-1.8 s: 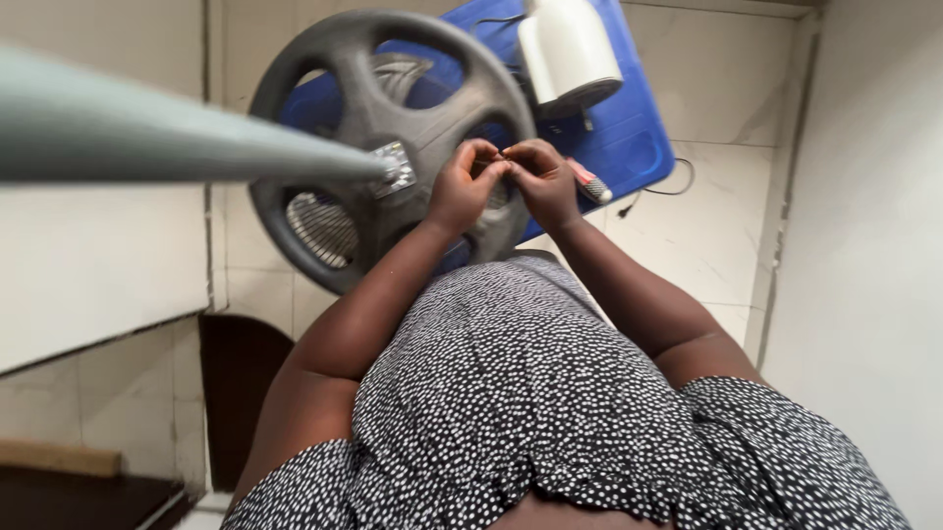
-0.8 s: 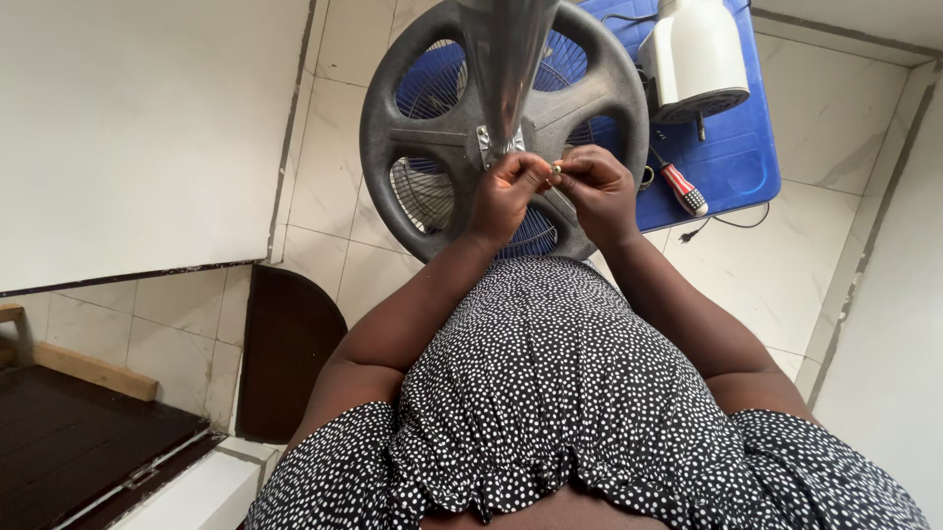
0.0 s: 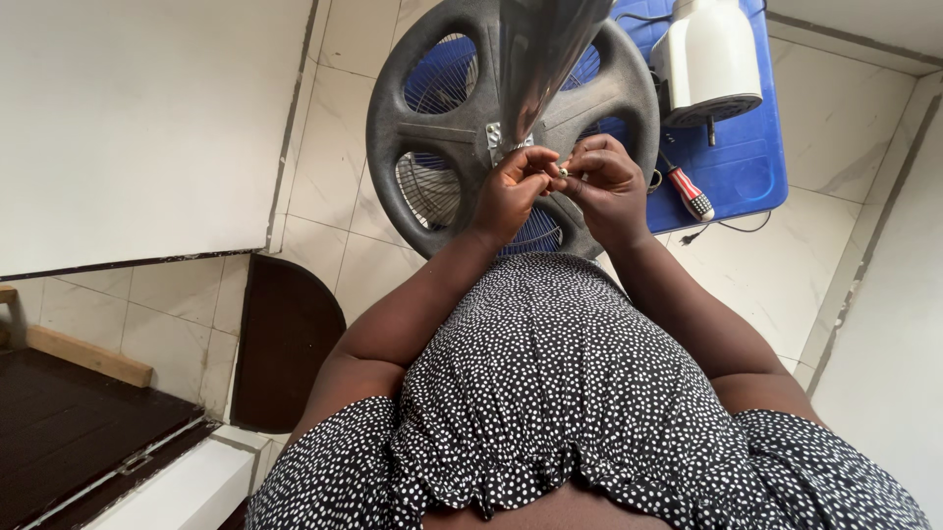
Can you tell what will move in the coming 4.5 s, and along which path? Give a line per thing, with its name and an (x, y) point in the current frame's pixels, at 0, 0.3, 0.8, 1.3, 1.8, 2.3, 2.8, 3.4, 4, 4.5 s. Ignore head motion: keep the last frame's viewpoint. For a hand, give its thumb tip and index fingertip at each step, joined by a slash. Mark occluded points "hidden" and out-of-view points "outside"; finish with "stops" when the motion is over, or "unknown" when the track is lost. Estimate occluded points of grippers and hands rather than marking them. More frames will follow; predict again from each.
small silver screw: (561, 171) (560, 173) (537, 188) (534, 180) (533, 152) hidden hidden hidden hidden hidden
left hand: (544, 175)/(555, 162) (541, 177)/(555, 167) (526, 190)/(538, 188) (525, 183)/(536, 187) (526, 147)/(513, 118) (525, 147)/(502, 115) (523, 145)/(500, 114) (522, 146)/(502, 115) (522, 145)/(496, 117) (519, 158)/(489, 147)
right hand: (557, 187)/(567, 172) (558, 189)/(570, 174) (536, 202)/(537, 186) (536, 188)/(539, 179) (535, 158)/(534, 151) (533, 159)/(530, 151) (528, 160)/(535, 160) (529, 163)/(528, 157) (529, 162)/(528, 152) (533, 168)/(550, 141)

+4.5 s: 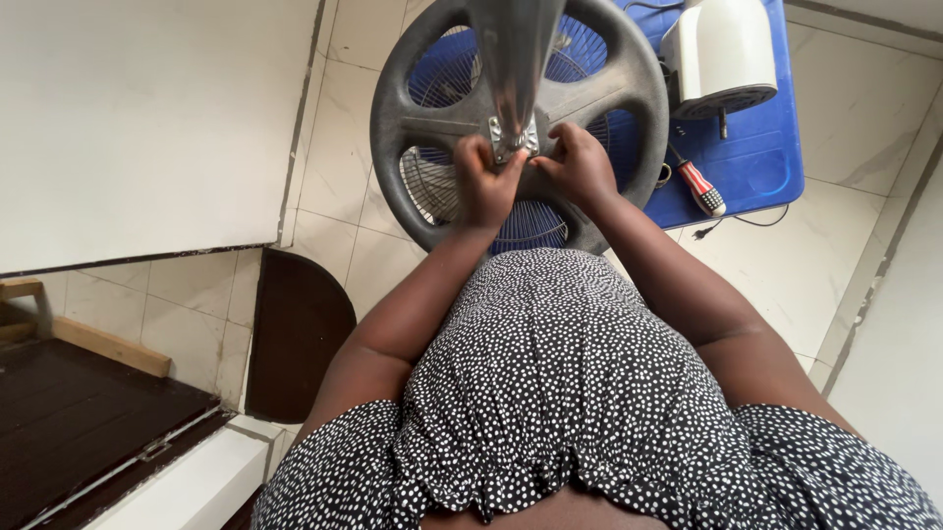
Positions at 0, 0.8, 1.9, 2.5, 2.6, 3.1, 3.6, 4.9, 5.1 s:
screwdriver with red, white and black handle: (693, 178) hidden (763, 166) (873, 151) (829, 155) (665, 154) (614, 133) (590, 110) (575, 123)
left hand: (521, 155)/(489, 144) (693, 211)/(726, 164) (708, 204)/(749, 151) (707, 191)/(733, 123) (691, 187)/(717, 122) (575, 181)/(574, 161) (553, 130)/(524, 87) (579, 147)/(563, 123) (571, 136)/(564, 118)
right hand: (536, 165)/(553, 137) (700, 182)/(722, 168) (749, 191)/(767, 169) (829, 153)/(900, 144) (766, 166)/(841, 143) (660, 164)/(718, 114) (610, 134)/(653, 102) (563, 126)/(628, 106) (572, 163)/(589, 88)

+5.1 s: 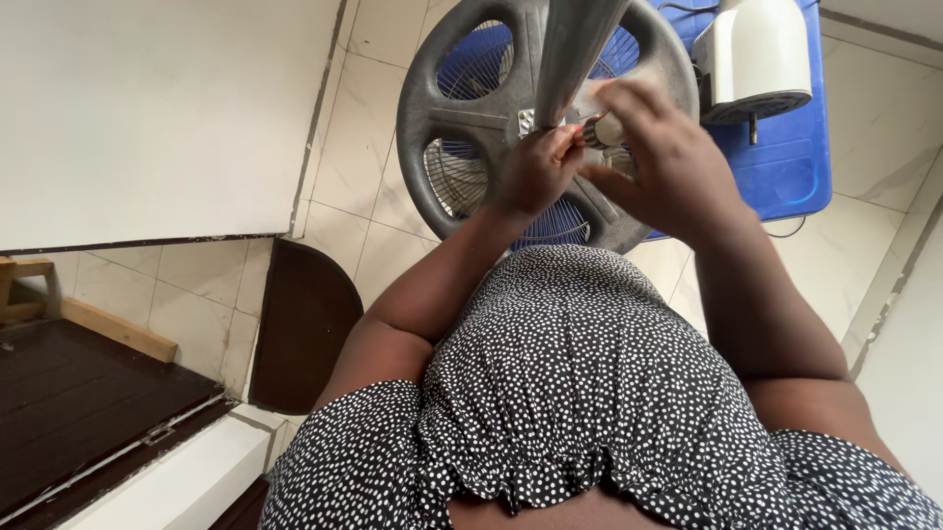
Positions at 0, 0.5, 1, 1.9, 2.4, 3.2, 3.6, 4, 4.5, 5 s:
left hand: (582, 146)/(576, 128) (603, 152)/(599, 113) (595, 159)/(584, 116) (590, 168)/(585, 129) (590, 160)/(580, 116) stops
right hand: (581, 174)/(603, 101) (583, 159)/(624, 80) (573, 168)/(610, 100) (573, 177)/(584, 105) (589, 186)/(588, 129) (581, 160)/(616, 125) (582, 155)/(622, 121) (576, 176)/(607, 132) (572, 172)/(597, 133) (590, 157)/(591, 124)

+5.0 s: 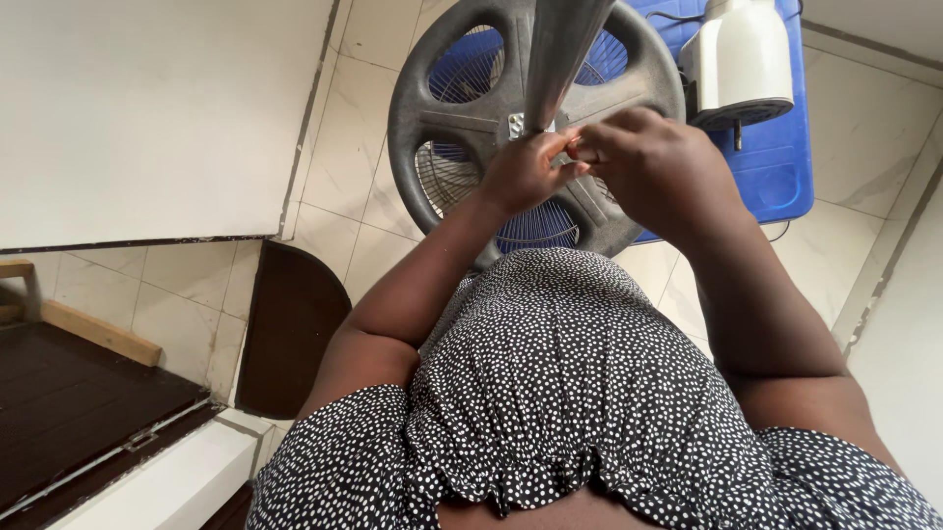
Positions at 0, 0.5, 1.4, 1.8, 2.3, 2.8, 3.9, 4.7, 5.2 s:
left hand: (583, 169)/(576, 126) (580, 165)/(584, 130) (589, 167)/(577, 131) (577, 170)/(580, 126) (566, 160)/(570, 143) (567, 162)/(564, 157) (570, 180)/(562, 141) (570, 176)/(561, 131) (577, 158)/(569, 125)
right hand: (582, 161)/(583, 129) (586, 171)/(573, 147) (560, 146)/(614, 144) (563, 170)/(606, 151) (585, 174)/(574, 152) (579, 198)/(573, 147) (553, 160)/(599, 162) (577, 167)/(578, 141) (561, 166)/(589, 142)

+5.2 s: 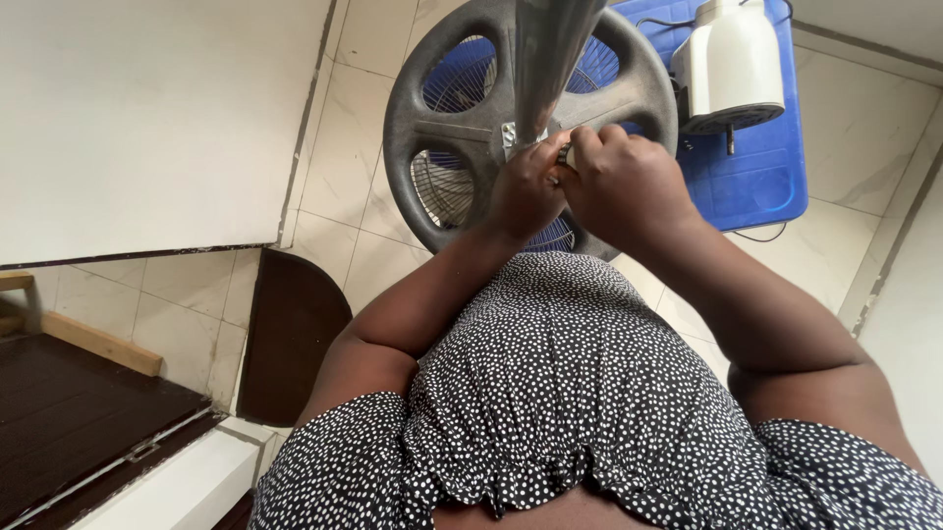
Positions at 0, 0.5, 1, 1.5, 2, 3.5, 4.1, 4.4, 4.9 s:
screwdriver with red, white and black handle: (561, 158) (561, 169) (569, 163) (576, 158) (583, 153) (614, 188) (609, 170) (591, 182) (602, 177)
left hand: (573, 163)/(564, 131) (564, 192)/(558, 161) (556, 125)/(528, 91) (561, 126)/(533, 88) (562, 124)/(533, 87) (565, 126)/(536, 92) (567, 130)/(541, 97) (567, 127)/(540, 95) (567, 127)/(538, 90)
right hand: (556, 171)/(583, 148) (600, 170)/(609, 162) (585, 161)/(591, 156) (579, 167)/(584, 164) (582, 157)/(624, 168) (629, 198)/(650, 206) (614, 171)/(627, 167) (591, 207)/(602, 193) (600, 189)/(612, 192)

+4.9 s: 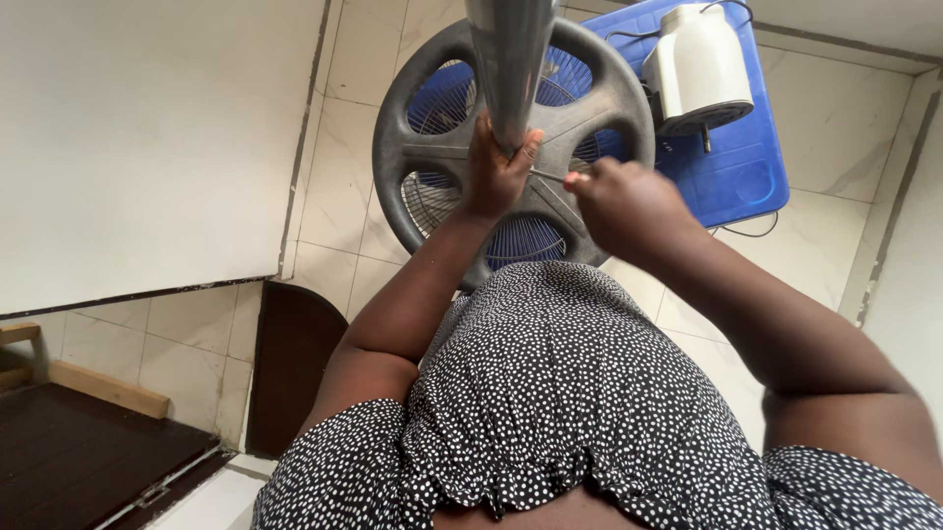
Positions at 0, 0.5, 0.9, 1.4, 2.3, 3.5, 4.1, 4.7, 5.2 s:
screwdriver with red, white and black handle: (576, 181) (600, 186) (659, 190) (617, 184) (638, 187) (638, 187) (638, 187) hidden hidden
left hand: (539, 136)/(508, 105) (543, 140)/(515, 107) (527, 164)/(491, 138) (591, 231)/(608, 183) (614, 232)/(649, 183) (655, 201)/(685, 164) (670, 204)/(693, 172) (602, 189)/(601, 169) (588, 202)/(587, 182)
right hand: (575, 193)/(588, 195) (601, 194)/(616, 190) (666, 198)/(675, 190) (612, 205)/(616, 197) (638, 206)/(639, 193) (657, 174)/(657, 170) (678, 181)/(676, 173) (630, 162)/(618, 171) (617, 179)/(603, 185)

